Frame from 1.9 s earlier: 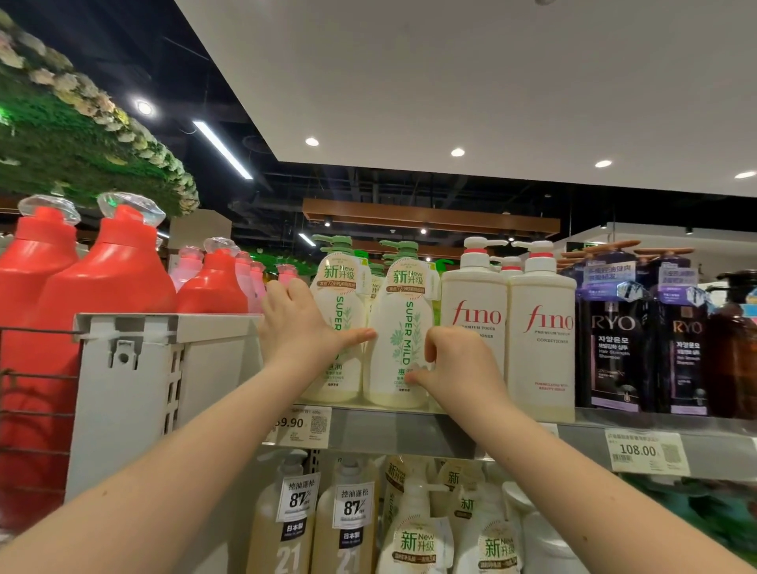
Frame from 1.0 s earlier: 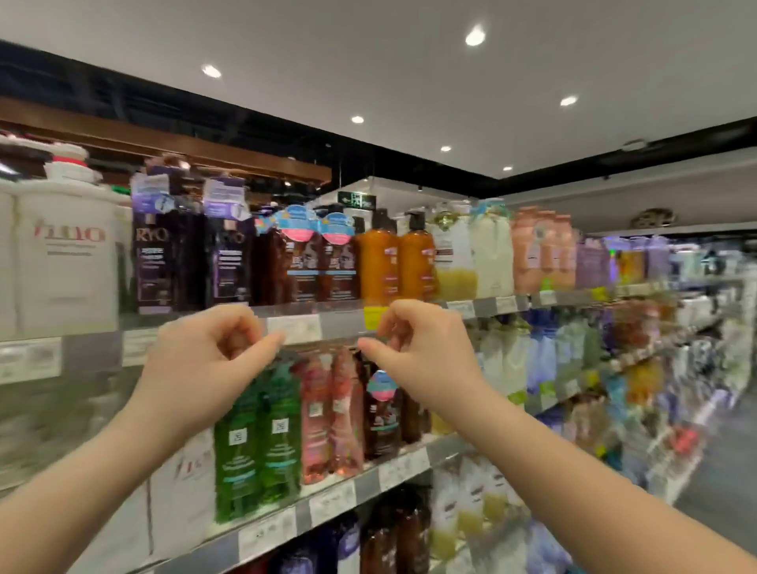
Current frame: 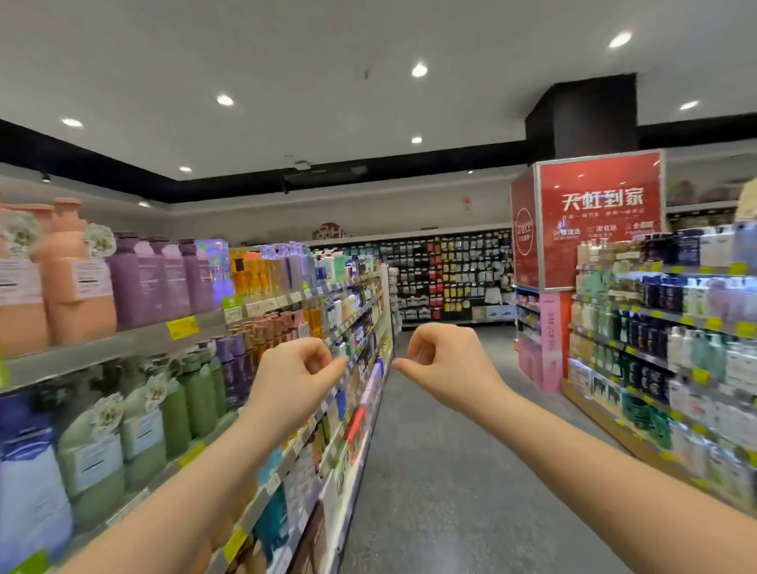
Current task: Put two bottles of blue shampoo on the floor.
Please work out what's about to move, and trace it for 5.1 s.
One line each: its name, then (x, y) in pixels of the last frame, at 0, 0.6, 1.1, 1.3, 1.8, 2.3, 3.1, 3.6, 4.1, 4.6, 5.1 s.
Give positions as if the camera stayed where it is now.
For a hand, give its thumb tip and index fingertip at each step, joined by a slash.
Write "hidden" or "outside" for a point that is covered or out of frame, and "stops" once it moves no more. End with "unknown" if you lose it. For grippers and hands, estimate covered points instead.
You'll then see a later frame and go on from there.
blue Spes pump bottle: hidden hidden (317, 273) (317, 273) (317, 273) (317, 273) (318, 273) (324, 272) (334, 260) (354, 281) (350, 348)
blue Spes pump bottle: hidden hidden (324, 272) (324, 272) (324, 272) (324, 272) (326, 272) (329, 271) (341, 262) (359, 286) (357, 348)
left hand: (346, 355)/(327, 377) (407, 303)/(399, 313) (384, 290)/(381, 297) (373, 283)/(369, 288) (358, 277)/(357, 279) (337, 273)/(329, 260) (323, 275)/(317, 257) (327, 276)/(321, 255) (336, 264)/(333, 252) (359, 286)/(352, 276) (359, 346)/(343, 344)
right hand: (391, 359)/(411, 361) (442, 303)/(450, 306) (411, 293)/(417, 295) (402, 284)/(406, 284) (385, 275)/(388, 274) (344, 276)/(339, 262) (326, 273)/(322, 258) (330, 274)/(326, 262) (341, 267)/(339, 255) (363, 290)/(357, 280) (364, 349)/(354, 344)

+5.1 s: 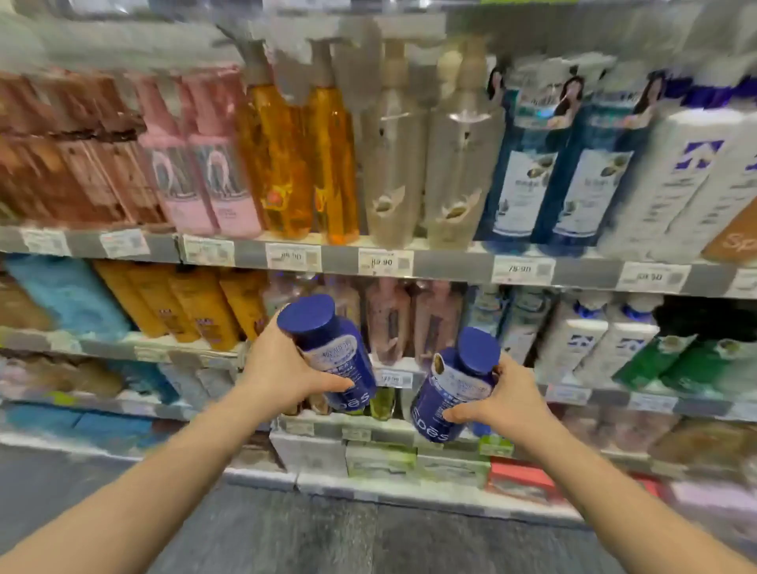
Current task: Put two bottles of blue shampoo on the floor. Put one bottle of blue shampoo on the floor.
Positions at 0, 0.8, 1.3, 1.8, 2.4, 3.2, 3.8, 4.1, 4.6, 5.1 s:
blue Spes pump bottle: (331, 353) (367, 550) (376, 570) outside stops
blue Spes pump bottle: (455, 386) (422, 571) outside stops
left hand: (354, 388)/(321, 316) (380, 565)/(374, 550) outside/(379, 563) outside/(381, 559) outside/(362, 563) (405, 409)/(412, 395) (475, 70)/(487, 28) outside outside outside
right hand: (445, 424)/(460, 364) outside/(420, 558) outside/(423, 568) outside/(422, 569) outside/(430, 559) (458, 434)/(452, 416) (614, 53)/(619, 22) outside outside outside

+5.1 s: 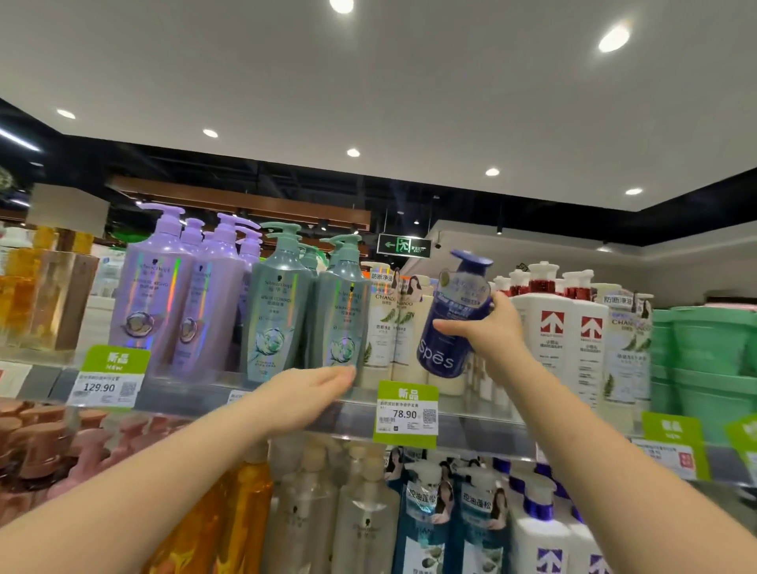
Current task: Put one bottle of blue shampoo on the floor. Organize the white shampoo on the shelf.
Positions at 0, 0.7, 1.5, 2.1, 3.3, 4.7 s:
blue Spes pump bottle: (454, 315) outside outside hidden outside hidden
left hand: (358, 369)/(357, 362) outside outside unknown
right hand: (434, 326)/(464, 301) outside unknown

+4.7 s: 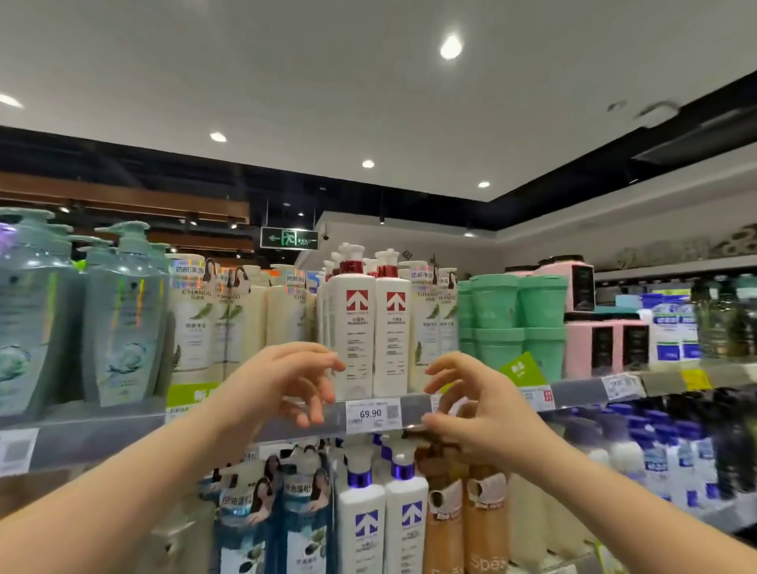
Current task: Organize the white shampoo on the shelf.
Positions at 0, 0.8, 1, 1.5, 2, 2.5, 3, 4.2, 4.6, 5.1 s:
white Chando pump bottle: (421, 327) (421, 327) (421, 327) (440, 322) (459, 319) (442, 323) (441, 324) (448, 285) (355, 252) (207, 275)
white Chando pump bottle: (447, 322) (447, 322) (447, 322) (450, 326) (460, 324) (463, 322) (467, 322) (503, 278) (452, 267) (298, 288)
left hand: (341, 365)/(349, 371) (462, 301)/(452, 235) (449, 315)/(437, 247) (459, 318)/(454, 251) (477, 327)/(465, 244) (473, 331)/(437, 287) (467, 341)/(435, 298) (467, 287)/(427, 243) (374, 259)/(340, 202) (230, 284)/(204, 209)
right hand: (420, 421)/(423, 380) (468, 291)/(462, 256) (460, 305)/(450, 256) (454, 306)/(445, 275) (458, 303)/(456, 277) (454, 315)/(443, 266) (457, 321)/(448, 285) (493, 274)/(485, 241) (449, 264)/(431, 224) (286, 300)/(303, 232)

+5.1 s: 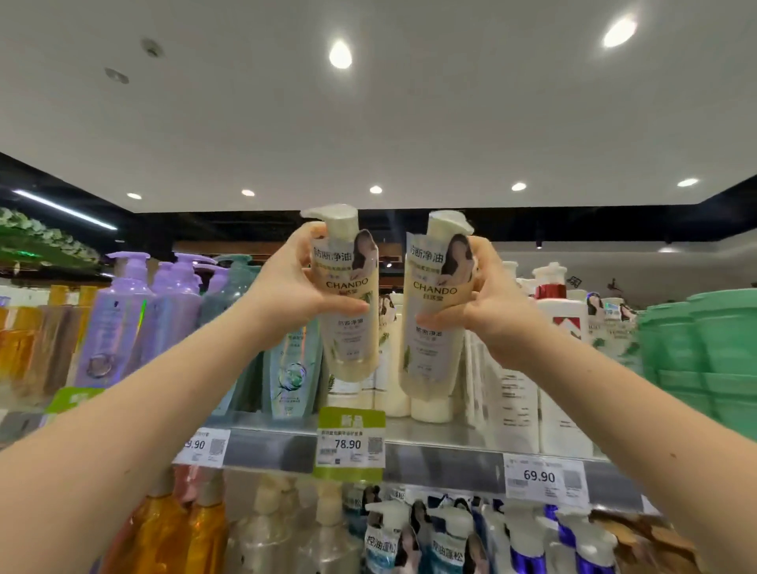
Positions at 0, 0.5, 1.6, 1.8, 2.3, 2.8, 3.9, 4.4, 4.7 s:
white Chando pump bottle: (347, 298) (345, 340) (360, 348) (357, 346) (347, 347) (344, 346) (361, 344) stops
white Chando pump bottle: (435, 310) (422, 353) (422, 359) (415, 356) (398, 357) (394, 356) (401, 356) stops
left hand: (366, 308)/(345, 237) (365, 340)/(352, 296) (368, 381)/(354, 364) (363, 379)/(351, 364) (349, 375)/(327, 373) (361, 373)/(324, 349) (412, 315)/(394, 310) (614, 321)/(611, 303) (644, 317)/(637, 281)
right hand: (422, 324)/(441, 250) (393, 343)/(419, 301) (413, 400)/(428, 378) (404, 393)/(426, 372) (390, 389)/(409, 372) (386, 390)/(403, 374) (461, 384)/(458, 373) (658, 370)/(660, 368) (698, 310)/(696, 307)

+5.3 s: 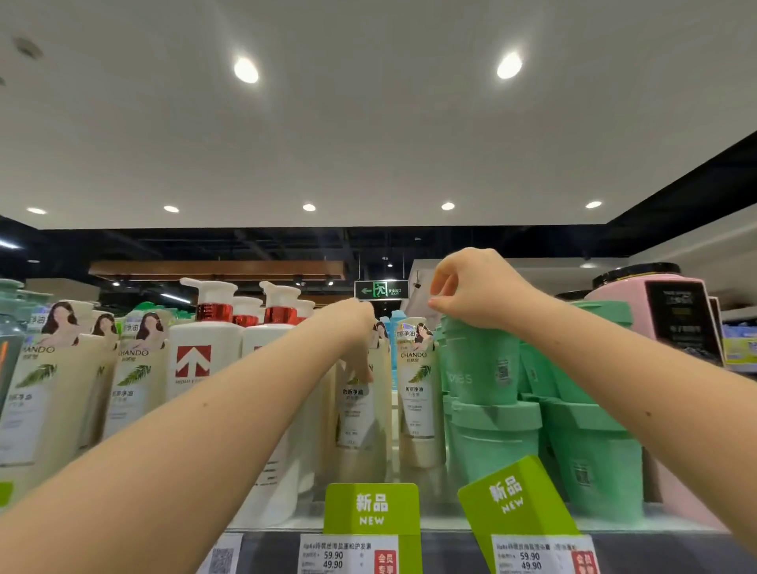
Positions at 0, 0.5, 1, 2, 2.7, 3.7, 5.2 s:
white Chando pump bottle: (362, 402) (367, 396) (356, 364) (191, 337) (176, 357) (151, 372) outside
white Chando pump bottle: (419, 394) (419, 394) (419, 394) (418, 398) (402, 393) (369, 394) (96, 389)
left hand: (372, 379)/(366, 321) (397, 380)/(382, 299) (384, 349)/(317, 228) (211, 304)/(232, 251) (197, 316)/(223, 265) (168, 328)/(197, 279) outside/(22, 331)
right hand: (424, 296)/(429, 293) (438, 286)/(442, 285) (439, 275)/(440, 273) (387, 359)/(399, 316) (378, 392)/(377, 324) (345, 398)/(363, 352) (18, 397)/(114, 314)

